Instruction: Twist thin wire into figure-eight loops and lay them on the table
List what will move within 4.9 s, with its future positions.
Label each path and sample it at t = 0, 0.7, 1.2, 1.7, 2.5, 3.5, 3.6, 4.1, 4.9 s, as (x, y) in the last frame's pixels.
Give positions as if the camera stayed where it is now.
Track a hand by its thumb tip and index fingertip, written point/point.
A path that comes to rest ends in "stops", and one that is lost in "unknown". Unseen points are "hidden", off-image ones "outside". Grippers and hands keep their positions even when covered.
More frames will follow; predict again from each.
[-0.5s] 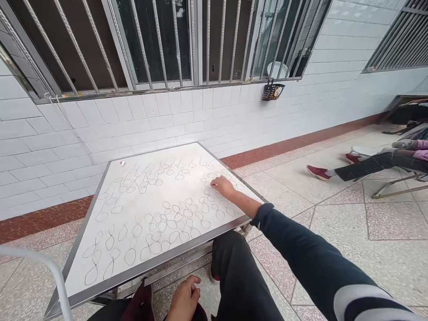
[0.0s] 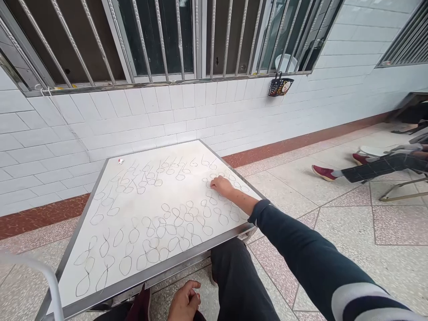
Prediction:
thin looped wire piece: (114, 210) (114, 210) (114, 210) (109, 218) (102, 220) (144, 309) (143, 315) outside outside
left hand: (201, 297)/(201, 290) (191, 267)/(196, 260) (154, 264)/(162, 258) (135, 270)/(145, 264) (110, 274)/(118, 267) (149, 293)/(154, 279) (149, 297)/(154, 282) (143, 306)/(151, 283) (149, 311)/(156, 287)
right hand: (212, 186)/(212, 189) (188, 194)/(188, 197) (123, 214)/(120, 218) (124, 218)/(124, 222) (121, 219)/(120, 225) (165, 281)/(166, 277) (166, 283)/(166, 281) (162, 290)/(161, 293) (162, 296)/(163, 297)

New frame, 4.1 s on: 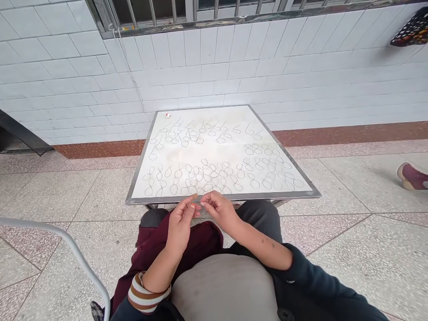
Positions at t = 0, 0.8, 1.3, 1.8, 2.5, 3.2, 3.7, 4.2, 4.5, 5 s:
thin looped wire piece: (199, 206) (203, 207) (205, 208) (202, 204) (209, 202) (201, 204) (205, 204) (202, 208) (204, 207) (209, 213)
left hand: (194, 204)/(196, 197) (199, 206)/(201, 198) (200, 206)/(201, 198) (197, 204)/(200, 199) (200, 205)/(202, 199) (194, 203)/(188, 194) (196, 204)/(191, 194) (199, 207)/(193, 192) (204, 211)/(196, 191) (208, 215)/(201, 194)
right hand: (203, 203)/(202, 204) (204, 205)/(204, 206) (202, 205)/(203, 208) (201, 205)/(202, 205) (215, 194)/(210, 195) (213, 197)/(208, 198) (218, 197)/(215, 197) (214, 198)/(207, 197) (211, 203)/(206, 201) (216, 207)/(207, 215)

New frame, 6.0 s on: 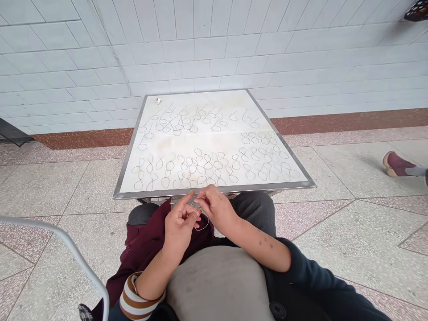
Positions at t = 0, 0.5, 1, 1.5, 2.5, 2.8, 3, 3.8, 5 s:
thin looped wire piece: (201, 218) (197, 214) (200, 218) (198, 219) (203, 222) (201, 220) (203, 222) (203, 226) (201, 221)
left hand: (199, 211)/(192, 192) (197, 207)/(187, 189) (199, 212)/(192, 192) (199, 213)/(195, 193) (203, 214)/(195, 191) (201, 212)/(193, 191) (203, 213)/(196, 192) (205, 218)/(197, 193) (205, 214)/(193, 193)
right hand: (198, 199)/(198, 201) (202, 198)/(196, 201) (202, 205)/(196, 208) (199, 202)/(197, 206) (192, 206)/(191, 212) (199, 202)/(197, 208) (198, 203)/(198, 212) (195, 208)/(199, 220) (200, 204)/(201, 211)

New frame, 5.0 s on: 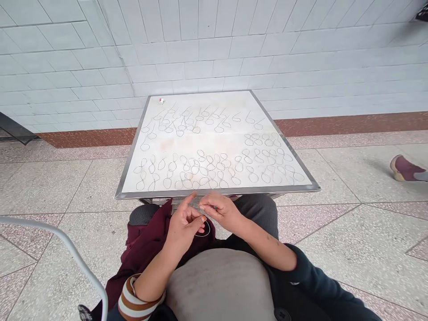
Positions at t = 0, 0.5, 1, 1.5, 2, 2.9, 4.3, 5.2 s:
thin looped wire piece: (203, 223) (201, 222) (201, 222) (199, 219) (198, 218) (192, 209) stops
left hand: (206, 216)/(195, 194) (203, 214)/(194, 193) (203, 215)/(195, 193) (201, 213)/(189, 191) (199, 212)/(189, 191) (190, 204)/(178, 186) (187, 205)/(183, 191) (189, 206)/(184, 192)
right hand: (202, 206)/(203, 213) (203, 204)/(197, 210) (202, 205)/(196, 209) (199, 208)/(198, 208) (199, 205)/(196, 207) (193, 208)/(195, 209) (195, 204)/(194, 201) (195, 209)/(195, 202)

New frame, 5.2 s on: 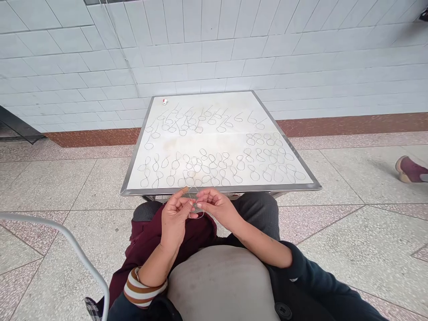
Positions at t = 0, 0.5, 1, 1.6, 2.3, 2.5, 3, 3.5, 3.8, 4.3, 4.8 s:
left hand: (192, 201)/(187, 189) (195, 204)/(189, 189) (194, 203)/(187, 189) (192, 202)/(185, 188) (191, 201)/(184, 188) (193, 202)/(186, 189) (198, 204)/(191, 189) (199, 206)/(193, 190) stops

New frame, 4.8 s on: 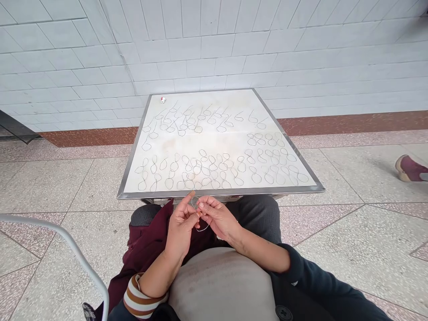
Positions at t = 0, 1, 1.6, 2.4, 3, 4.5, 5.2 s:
thin looped wire piece: (199, 215) (202, 219) (201, 222) (190, 217) (192, 215) (194, 210) (239, 134)
left hand: (200, 211)/(194, 192) (201, 218)/(197, 195) (203, 217)/(195, 195) (187, 207)/(178, 193) (186, 207)/(178, 192) (194, 210)/(190, 198) (194, 206)/(192, 198)
right hand: (201, 204)/(200, 205) (199, 207)/(195, 212) (199, 208)/(197, 209) (196, 217)/(193, 214) (197, 212)/(194, 211) (201, 210)/(195, 210) (241, 134)/(238, 136)

